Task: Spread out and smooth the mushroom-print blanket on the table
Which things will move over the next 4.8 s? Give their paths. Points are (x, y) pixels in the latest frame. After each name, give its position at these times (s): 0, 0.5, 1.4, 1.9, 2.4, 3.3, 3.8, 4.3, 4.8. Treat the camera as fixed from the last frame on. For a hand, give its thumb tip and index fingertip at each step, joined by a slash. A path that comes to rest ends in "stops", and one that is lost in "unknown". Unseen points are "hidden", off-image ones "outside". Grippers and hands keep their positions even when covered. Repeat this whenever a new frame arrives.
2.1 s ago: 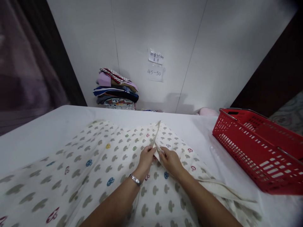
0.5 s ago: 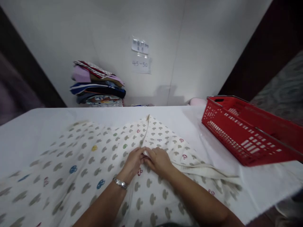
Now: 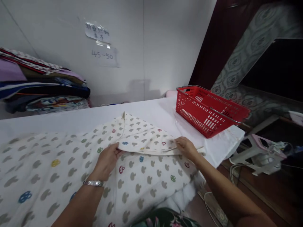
cream mushroom-print blanket: (88, 169) (88, 169) (84, 173) (83, 172) (85, 172) (85, 174) (85, 174) (85, 176) (85, 177)
left hand: (120, 144)/(121, 142) (120, 144)/(119, 143) (116, 146)/(113, 142) stops
right hand: (176, 144)/(173, 143) (182, 154)/(178, 147) (182, 163)/(177, 161) (170, 159)/(168, 160) (154, 154)/(154, 157) (153, 159)/(151, 160) (151, 162)/(150, 163) (138, 158)/(138, 158) (139, 159)/(138, 161)

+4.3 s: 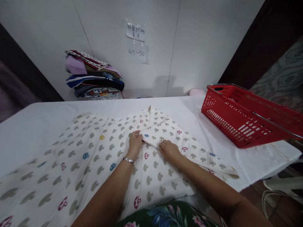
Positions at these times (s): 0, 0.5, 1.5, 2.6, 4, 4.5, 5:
cream mushroom-print blanket: (119, 151) (119, 152) (122, 144) (128, 138) (148, 138) (147, 140) (142, 149)
left hand: (142, 135)/(140, 131) (143, 135)/(141, 130) (154, 146)/(158, 144) (154, 136)/(153, 137) (205, 122)/(206, 112) (168, 148)/(171, 144) (124, 164)/(126, 156)
right hand: (160, 149)/(160, 148) (161, 149)/(160, 151) (160, 148)/(156, 145) (237, 176)/(228, 169) unknown

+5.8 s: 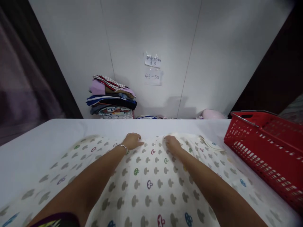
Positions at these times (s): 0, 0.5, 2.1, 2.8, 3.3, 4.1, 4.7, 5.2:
left hand: (143, 142)/(141, 140) (143, 170)/(137, 176) (133, 131)/(134, 131) (120, 153)/(122, 153) (110, 140)/(110, 139) (103, 165)/(102, 169) (99, 165)/(95, 162) (69, 142)/(72, 142)
right hand: (168, 143)/(164, 139) (168, 146)/(164, 147) (166, 145)/(163, 144) (166, 146)/(163, 143) stops

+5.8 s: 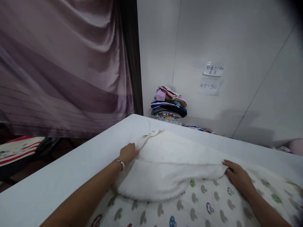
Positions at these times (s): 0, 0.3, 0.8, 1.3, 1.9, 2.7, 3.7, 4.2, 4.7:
cream mushroom-print blanket: (205, 202) (204, 200) (204, 200) (205, 202) (204, 201) (199, 195) (199, 201) (199, 189) (198, 184)
left hand: (138, 151)/(135, 150) (133, 146)/(132, 146) (129, 140)/(128, 141) (159, 136)/(158, 133) (160, 191)/(166, 176) (154, 126)/(151, 125) (162, 124)/(162, 126) (167, 129)/(165, 129) (172, 132)/(171, 128)
right hand: (227, 168)/(222, 163) (226, 168)/(222, 164) (227, 168)/(222, 164) (226, 168)/(222, 163) (227, 167)/(221, 162) (226, 161)/(222, 161) (233, 150)/(231, 152) (228, 151)/(226, 152) (222, 151)/(221, 152)

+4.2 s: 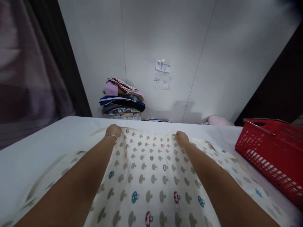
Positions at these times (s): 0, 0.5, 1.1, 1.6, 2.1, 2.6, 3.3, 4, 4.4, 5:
cream mushroom-print blanket: (159, 177) (158, 173) (157, 171) (155, 170) (154, 170) (154, 168) (151, 169) stops
left hand: (121, 129)/(119, 130) (128, 131)/(128, 127) (151, 138)/(152, 135) (164, 146)/(163, 142) (163, 146)/(162, 141) stops
right hand: (177, 135)/(176, 136) (174, 137)/(173, 138) (194, 142)/(191, 141) (202, 143)/(199, 141) (200, 138)/(199, 138) (227, 152)/(224, 147) (222, 142)/(224, 141) (214, 138)/(212, 139) (214, 139)/(214, 138) (220, 141)/(222, 144)

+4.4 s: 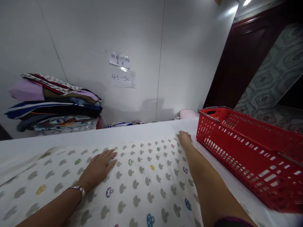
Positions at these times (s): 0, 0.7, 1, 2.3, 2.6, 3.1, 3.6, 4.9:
cream mushroom-print blanket: (104, 198) (104, 196) (104, 196) (104, 196) (103, 193) outside outside (107, 198)
left hand: (115, 161)/(117, 153) (115, 161)/(116, 153) (114, 161)/(116, 153) (114, 161)/(116, 153) (143, 162)/(143, 158) (160, 190)/(162, 191) (163, 195)/(167, 190) (157, 186)/(155, 184)
right hand: (179, 135)/(179, 134) (185, 136)/(187, 138) (185, 135)/(187, 136) (184, 134)/(182, 134) (180, 145)/(177, 145) (162, 200)/(156, 192) (166, 193)/(159, 187) (163, 199)/(158, 189)

